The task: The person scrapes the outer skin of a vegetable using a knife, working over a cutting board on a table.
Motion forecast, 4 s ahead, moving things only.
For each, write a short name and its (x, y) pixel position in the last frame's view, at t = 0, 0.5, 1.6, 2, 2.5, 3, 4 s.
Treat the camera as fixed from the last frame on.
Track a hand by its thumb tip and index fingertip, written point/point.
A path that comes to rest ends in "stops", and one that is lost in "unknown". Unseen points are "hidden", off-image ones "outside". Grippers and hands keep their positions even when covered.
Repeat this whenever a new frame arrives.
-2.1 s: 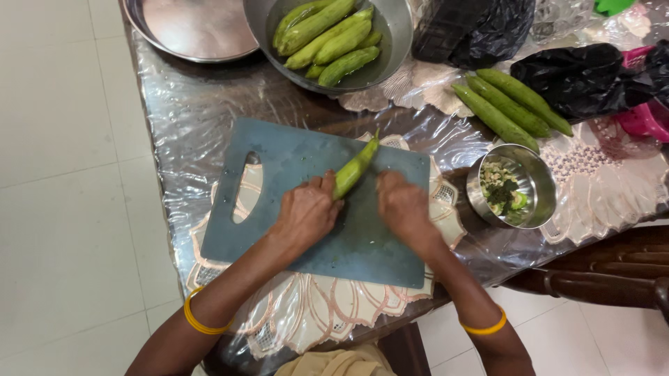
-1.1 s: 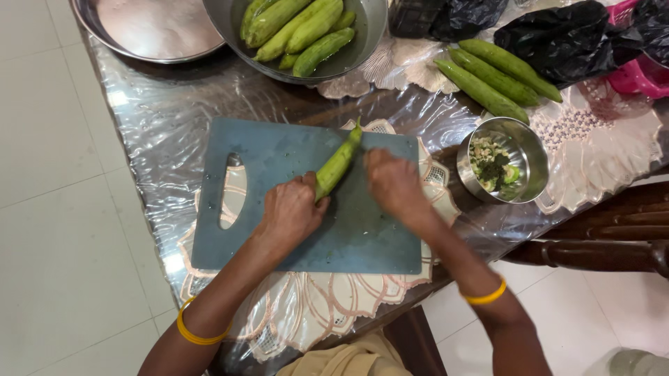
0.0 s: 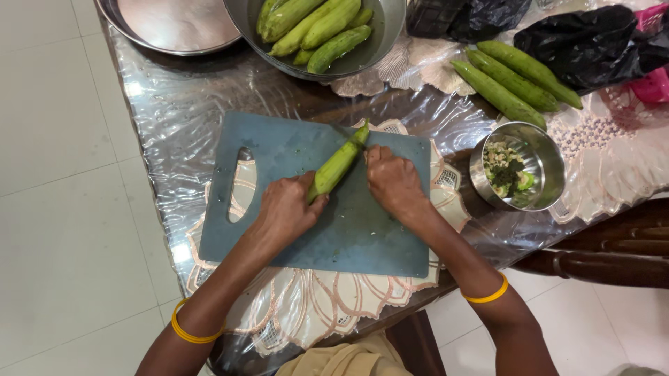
orange-handled knife: (363, 148) (373, 138) (375, 139) (375, 132) (378, 133) (355, 148) (363, 153)
left hand: (326, 198)/(315, 185) (324, 200)/(311, 181) (324, 200)/(311, 180) (323, 206)/(310, 175) (322, 204)/(310, 175) (317, 196)/(306, 194) (311, 191)/(310, 177)
right hand: (370, 160)/(378, 159) (384, 153)/(384, 148) (385, 155)/(385, 150) (387, 150)/(386, 143) (385, 149)/(389, 147) (369, 167)/(367, 162) (373, 167)/(374, 162)

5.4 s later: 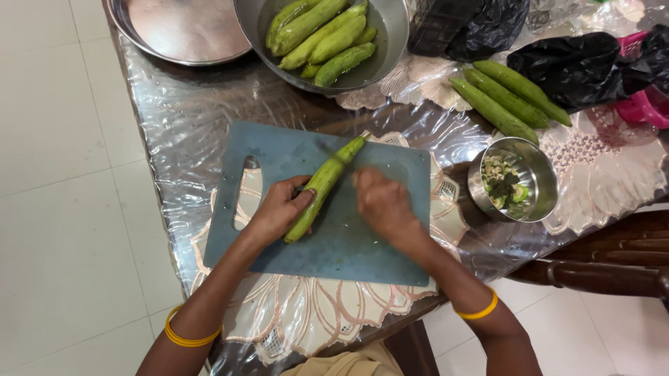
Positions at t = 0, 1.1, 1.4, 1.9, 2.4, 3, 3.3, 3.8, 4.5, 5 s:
orange-handled knife: (350, 169) (341, 181) (363, 154) (355, 152) (368, 146) (344, 182) (372, 144) (371, 142) (336, 194) (337, 190)
left hand: (314, 192)/(319, 184) (323, 210)/(309, 174) (325, 209)/(311, 175) (325, 211)/(310, 174) (325, 209)/(309, 174) (318, 205)/(313, 180) (317, 203)/(319, 181) (320, 205)/(319, 182) (327, 210)/(314, 193) (318, 200)/(324, 185)
right hand: (357, 180)/(367, 185) (351, 193)/(358, 192) (371, 166)/(373, 165) (371, 169)/(370, 163) (378, 164)/(379, 160) (355, 193)/(359, 192) (379, 156)/(382, 156) (380, 155)/(382, 151) (351, 202)/(355, 199) (349, 195)/(358, 197)

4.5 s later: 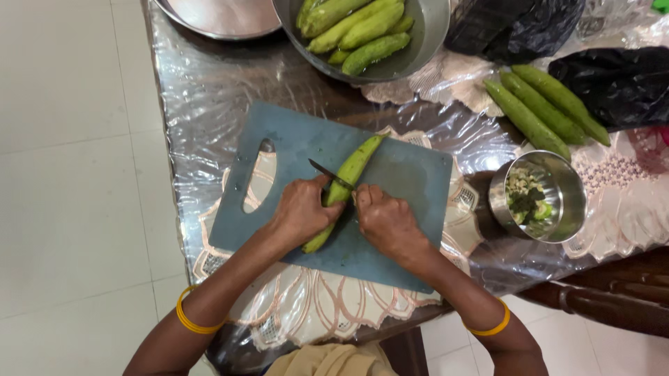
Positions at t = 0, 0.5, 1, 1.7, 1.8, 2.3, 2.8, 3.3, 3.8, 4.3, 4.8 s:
orange-handled knife: (350, 188) (351, 184) (352, 180) (373, 151) (383, 132) (395, 134) (428, 157) (437, 163) (458, 167) (467, 165) (501, 183)
tapered pale green gourd: (340, 191) (334, 187) (332, 187) (332, 188) (333, 188) (332, 192) (355, 195) (362, 174) outside (381, 8) (381, 8)
left hand: (340, 204)/(328, 185) (332, 193)/(339, 178) (327, 189)/(337, 177) (326, 189)/(338, 176) (327, 190)/(337, 176) (328, 194)/(337, 178) (345, 222)/(339, 183) (342, 189)/(356, 162) (371, 14)/outside (449, 192)/(440, 135) (472, 217)/(465, 163)
right hand: (365, 198)/(370, 196) (363, 191)/(373, 194) (364, 193)/(366, 192) (388, 170)/(383, 163) (398, 150)/(395, 143) (403, 154)/(403, 149) (431, 154)/(419, 161) (433, 158)/(425, 161) (459, 158)/(451, 162) (469, 167)/(464, 160) (501, 183)/(496, 183)

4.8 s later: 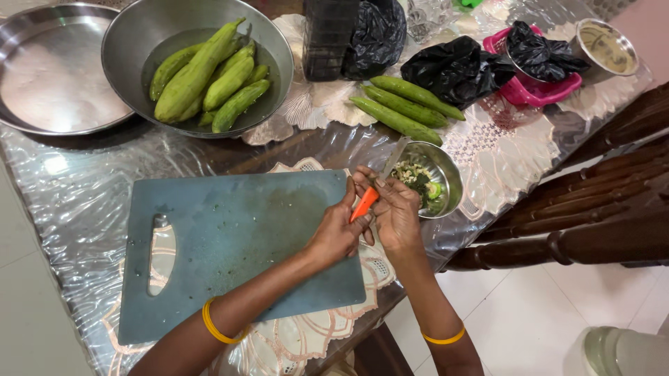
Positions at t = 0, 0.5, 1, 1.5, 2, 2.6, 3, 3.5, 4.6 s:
orange-handled knife: (380, 181) (387, 208) (359, 197) (383, 174) (338, 172) (324, 176) (335, 178) (351, 187) (306, 213)
long green gourd: (396, 121) (396, 121) (396, 121) (396, 121) (396, 121) (412, 127) (412, 89) (289, 248) (261, 254)
left hand: (368, 219)/(349, 174) (373, 243)/(367, 210) (349, 228)/(353, 200) (374, 209)/(357, 166) (359, 163)/(348, 156) (423, 126)/(421, 116) (385, 104)/(398, 79) (296, 243)/(279, 208) (262, 276)/(247, 252)
right hand: (381, 181)/(377, 182) (427, 160)/(419, 157) (429, 172)/(437, 183) (381, 205)/(377, 202) (346, 180)/(349, 178) (339, 199)/(339, 189) (341, 190)/(332, 189) (358, 195)/(350, 186) (315, 225)/(313, 213)

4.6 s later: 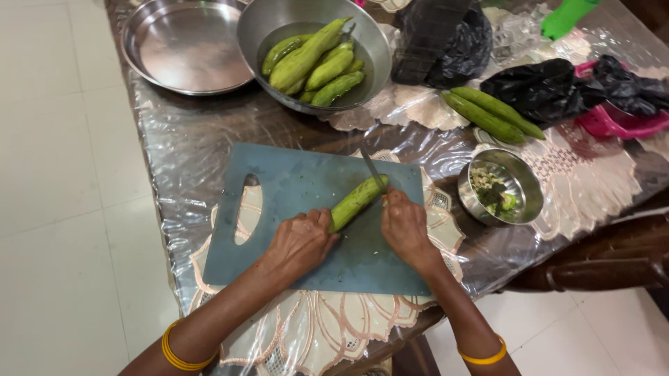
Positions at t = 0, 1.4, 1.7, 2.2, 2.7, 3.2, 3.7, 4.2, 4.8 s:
orange-handled knife: (382, 188) (367, 193) (384, 173) (380, 177) (390, 180) (372, 195) (360, 205) (390, 181) (387, 181)
left hand: (335, 237)/(324, 213) (333, 237)/(322, 210) (334, 236)/(324, 210) (330, 234)/(321, 213) (335, 241)/(321, 227) (334, 237)/(322, 229) (333, 239)/(322, 231) (330, 239)/(324, 211) (329, 238)/(324, 214)
right hand: (389, 200)/(388, 190) (372, 204)/(376, 204) (392, 182)/(393, 178) (387, 192)/(391, 189) (395, 190)/(400, 178) (383, 212)/(380, 205) (371, 224)/(371, 217) (395, 194)/(397, 184) (393, 195)/(395, 190)

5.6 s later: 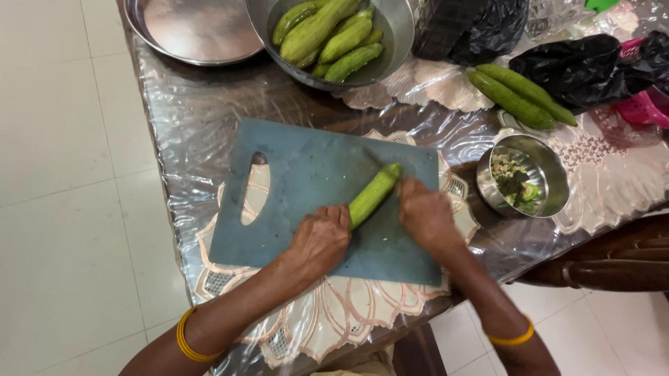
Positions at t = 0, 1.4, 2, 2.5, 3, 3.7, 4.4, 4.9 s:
orange-handled knife: (397, 178) (411, 162) (405, 162) (400, 162) (404, 153) (393, 164) (385, 174) (376, 185)
long green gourd: (356, 212) (348, 207) (346, 199) (346, 203) (346, 200) (342, 199) (347, 204) (349, 202)
left hand: (334, 232)/(337, 211) (342, 227)/(333, 215) (336, 220)/(329, 209) (337, 223)/(331, 206) (338, 220)/(330, 207) (334, 216)/(328, 199) (340, 224)/(333, 194) (327, 224)/(334, 193)
right hand: (401, 189)/(409, 192) (413, 173)/(418, 172) (407, 173)/(413, 166) (406, 172)/(410, 170) (410, 162)/(412, 163) (394, 174)/(399, 173) (394, 187)/(395, 184) (381, 202)/(384, 196)

